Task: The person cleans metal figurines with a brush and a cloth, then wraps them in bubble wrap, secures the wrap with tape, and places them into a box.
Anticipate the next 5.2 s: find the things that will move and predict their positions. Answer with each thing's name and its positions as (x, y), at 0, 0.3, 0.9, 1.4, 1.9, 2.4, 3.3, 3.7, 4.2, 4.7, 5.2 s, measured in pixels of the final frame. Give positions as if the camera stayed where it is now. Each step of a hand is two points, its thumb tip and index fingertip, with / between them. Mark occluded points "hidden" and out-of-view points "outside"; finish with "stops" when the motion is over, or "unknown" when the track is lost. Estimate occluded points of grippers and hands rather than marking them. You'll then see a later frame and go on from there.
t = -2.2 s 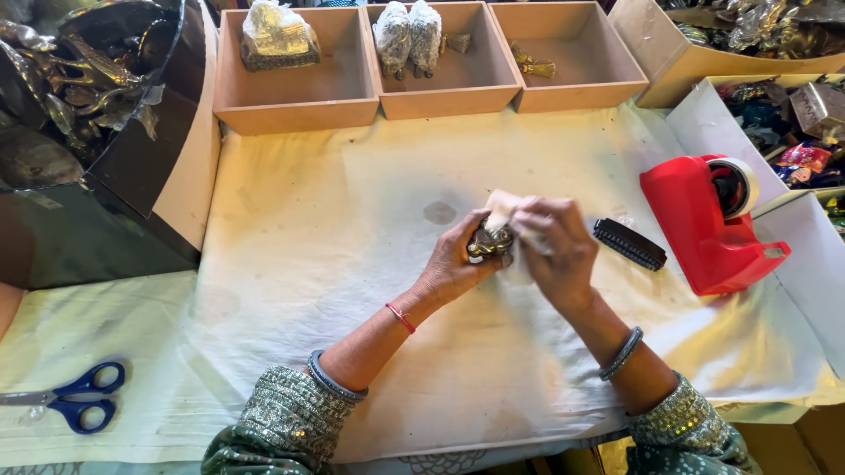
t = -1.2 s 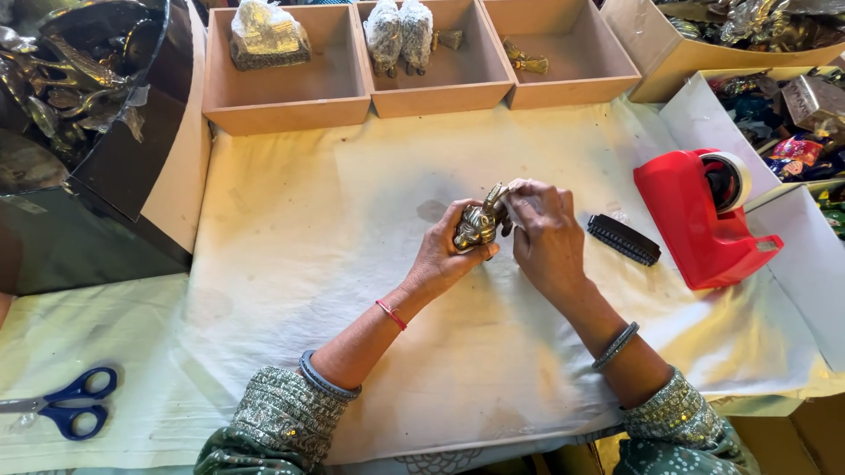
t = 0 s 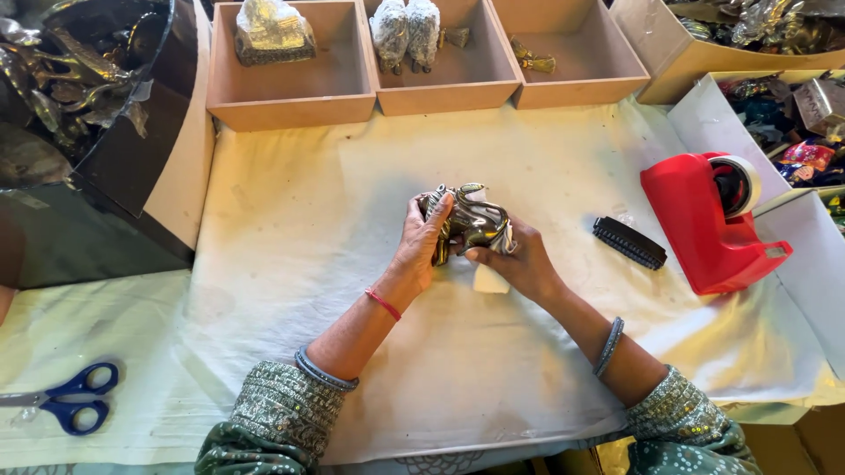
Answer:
brass lion figurine: (466, 220) (452, 211) (444, 208) (440, 207) (471, 220) (467, 213) (468, 217) (483, 236) (463, 219) (481, 209) (470, 216)
pale pink cloth: (492, 264) (490, 243) (488, 230) (464, 236) (497, 216) (498, 257) (481, 188) (516, 224) (488, 199) (512, 209) (490, 181)
left hand: (447, 194)/(441, 196) (421, 195)/(424, 196) (436, 195)/(420, 189) (425, 191)/(415, 175) (446, 197)/(451, 182) (471, 209)/(466, 190) (490, 229)/(467, 193) (501, 252)/(487, 210) (485, 233)/(473, 190) (470, 234)/(466, 201) (467, 239)/(470, 202)
right hand: (466, 251)/(468, 216) (469, 237)/(488, 208) (483, 239)/(487, 219) (481, 264)/(458, 227) (492, 235)/(488, 197) (480, 232)/(484, 222) (504, 243)/(493, 190) (509, 243)/(506, 216) (496, 237)/(517, 182) (507, 233)/(522, 193) (509, 221)/(495, 176)

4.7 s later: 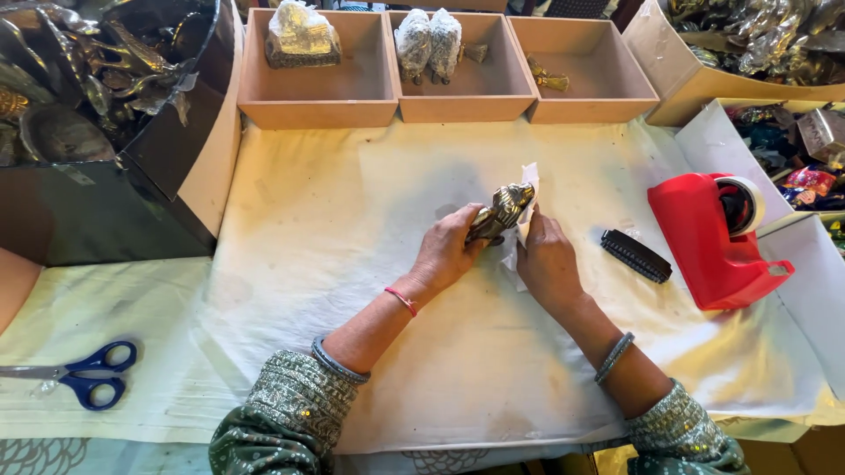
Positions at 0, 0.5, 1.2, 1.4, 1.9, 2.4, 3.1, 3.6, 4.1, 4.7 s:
brass lion figurine: (502, 212) (494, 220) (505, 212) (505, 214) (489, 201) (462, 184) stops
pale pink cloth: (526, 218) (508, 189) (530, 211) (518, 235) (566, 241) (549, 245) (541, 236) (547, 238) (542, 237) (593, 255)
left hand: (485, 240)/(482, 208) (481, 245)/(486, 209) (490, 246)/(486, 206) (500, 250)/(487, 197) (479, 220)/(480, 190) (459, 211)/(458, 180) unknown
right hand: (520, 241)/(536, 203) (524, 228)/(514, 184) (527, 248)/(532, 226) (533, 263)/(525, 245) (597, 249)/(581, 243) (578, 257)/(563, 242) (565, 254)/(559, 234) (574, 255)/(560, 236) (578, 248)/(570, 232) (711, 295)/(718, 269)

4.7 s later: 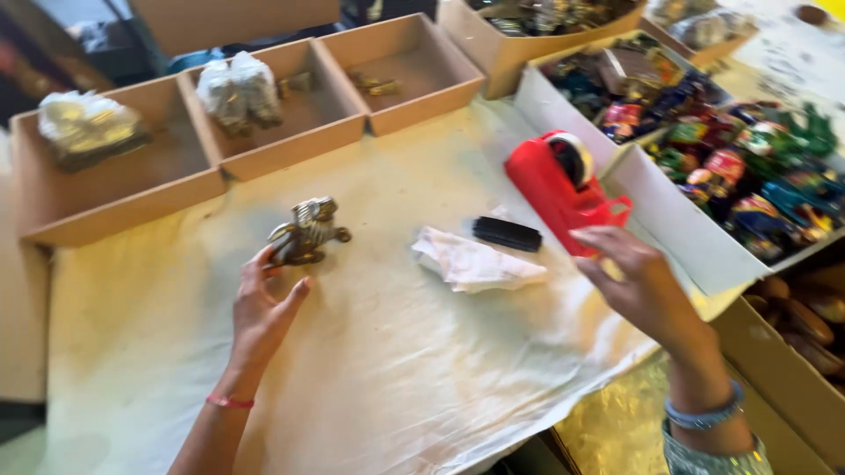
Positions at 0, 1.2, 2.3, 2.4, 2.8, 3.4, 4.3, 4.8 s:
clear bubble wrap sheet: hidden hidden (641, 380) (628, 382) (552, 377) (347, 379) (331, 348) (350, 332)
left hand: (308, 279)/(266, 245) (314, 284)/(284, 251) (618, 361)/(622, 356) (618, 356)/(612, 353) (536, 339)/(563, 311) (270, 295)/(266, 295) (198, 297)/(201, 296) (205, 303)/(196, 278)
right hand: (577, 262)/(575, 235) (658, 361)/(668, 363) (685, 387)/(699, 347) (636, 420)/(644, 374) (635, 434)/(590, 401) (436, 328)/(421, 307) (400, 314)/(396, 303) (398, 243)/(404, 229)

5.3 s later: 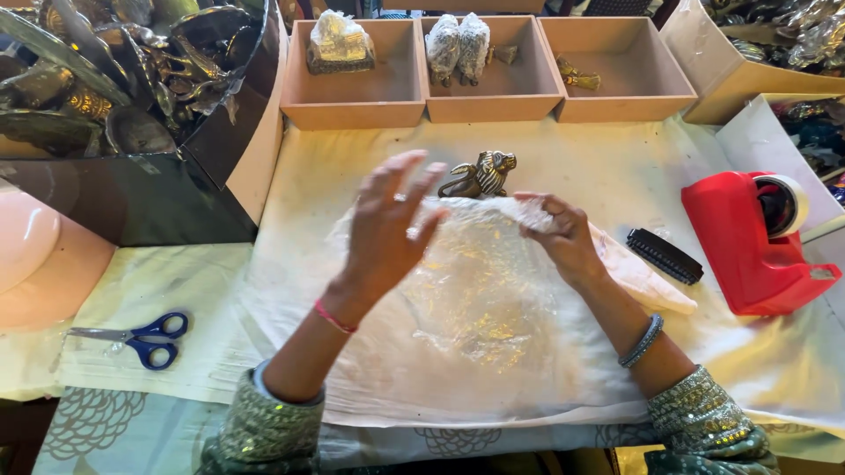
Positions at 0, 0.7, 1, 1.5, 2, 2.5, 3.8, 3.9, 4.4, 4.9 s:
brass lion figurine: (481, 177) (484, 183) (569, 141) (492, 198) (481, 204) (481, 207) (473, 228) (470, 227) (471, 223) (477, 226)
clear bubble wrap sheet: (462, 274) (441, 282) (457, 239) (460, 219) (459, 208) (452, 224) (449, 227) (446, 228) (434, 235) (437, 232)
left hand: (443, 213)/(438, 166) (455, 262)/(465, 257) (485, 171)/(494, 165) (470, 144)/(466, 115) (443, 261)/(441, 239) (416, 308)/(423, 298) (470, 265)/(468, 217) (471, 266)/(470, 217) (448, 231)/(459, 184) (470, 259)/(473, 226)
right hand: (520, 231)/(517, 199) (478, 194)/(502, 152) (556, 139)/(593, 128) (492, 179)/(500, 173) (488, 182)/(484, 189) (488, 185)/(486, 190) (510, 162)/(532, 146) (512, 162)/(520, 156) (452, 273)/(443, 250) (523, 258)/(514, 228)

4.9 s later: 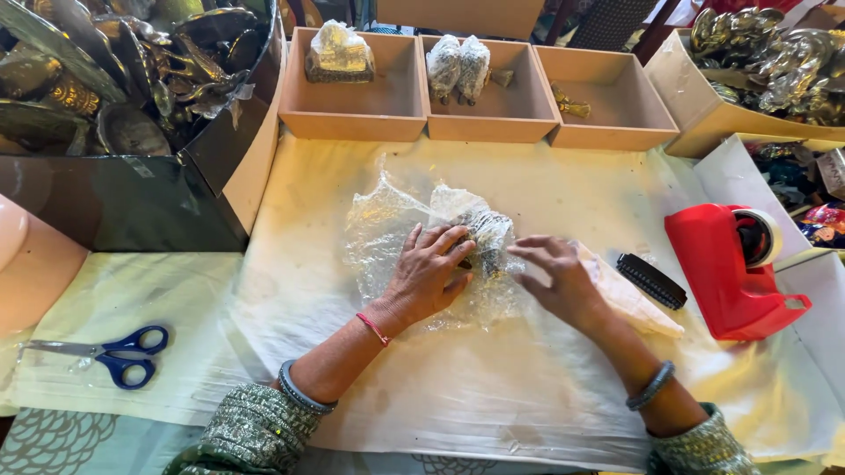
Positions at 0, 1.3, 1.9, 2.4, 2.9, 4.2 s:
clear bubble wrap sheet: (436, 248) (429, 256) (437, 267) (435, 274) (436, 270) (469, 256)
left hand: (469, 277)/(472, 243) (453, 211)/(463, 172) (467, 291)/(471, 250) (425, 227)/(424, 214) (476, 290)/(477, 254) (485, 259)/(480, 259)
right hand: (520, 277)/(513, 248) (476, 263)/(477, 240) (491, 263)/(486, 235) (487, 257)/(482, 251) (491, 262)/(493, 249) (491, 262)/(490, 245)

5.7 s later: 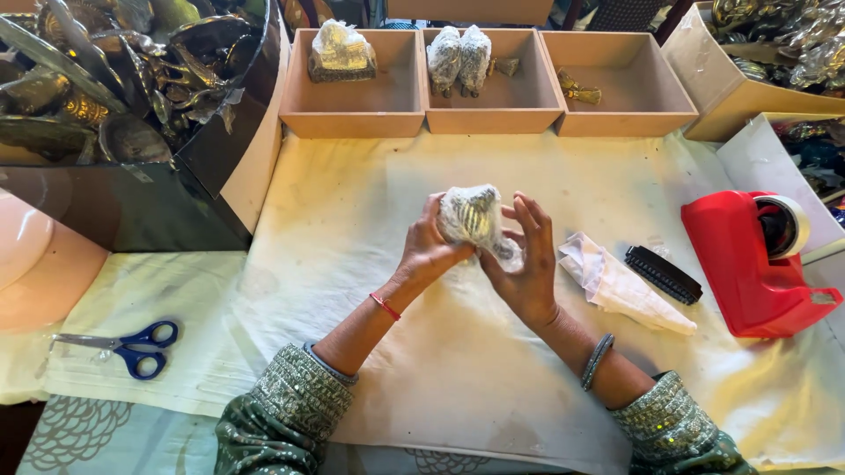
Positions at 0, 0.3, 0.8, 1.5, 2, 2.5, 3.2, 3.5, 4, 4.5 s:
brass lion figurine: (470, 220) (449, 207) (449, 206) (445, 205) (444, 206) (461, 216) (448, 212) (458, 218) (454, 215) (458, 228)
clear bubble wrap sheet: (474, 227) (460, 214) (462, 226) (452, 215) (454, 220) (465, 224) (451, 222) (461, 230) (456, 225) (460, 234)
left hand: (475, 248)/(456, 196) (457, 230)/(434, 190) (451, 234)/(438, 195) (455, 230)/(431, 194) (456, 228)/(433, 199) (466, 241)/(453, 203) (452, 228)/(441, 202) (456, 237)/(449, 202) (448, 226)/(445, 208) (446, 232)/(459, 224)
right hand: (480, 251)/(518, 198) (480, 247)/(516, 208) (505, 227)/(504, 221) (482, 252)/(486, 245) (486, 255)/(505, 210) (482, 240)/(490, 231) (488, 253)/(480, 240) (480, 246)/(481, 228) (491, 245)/(491, 243) (479, 257)/(480, 251)

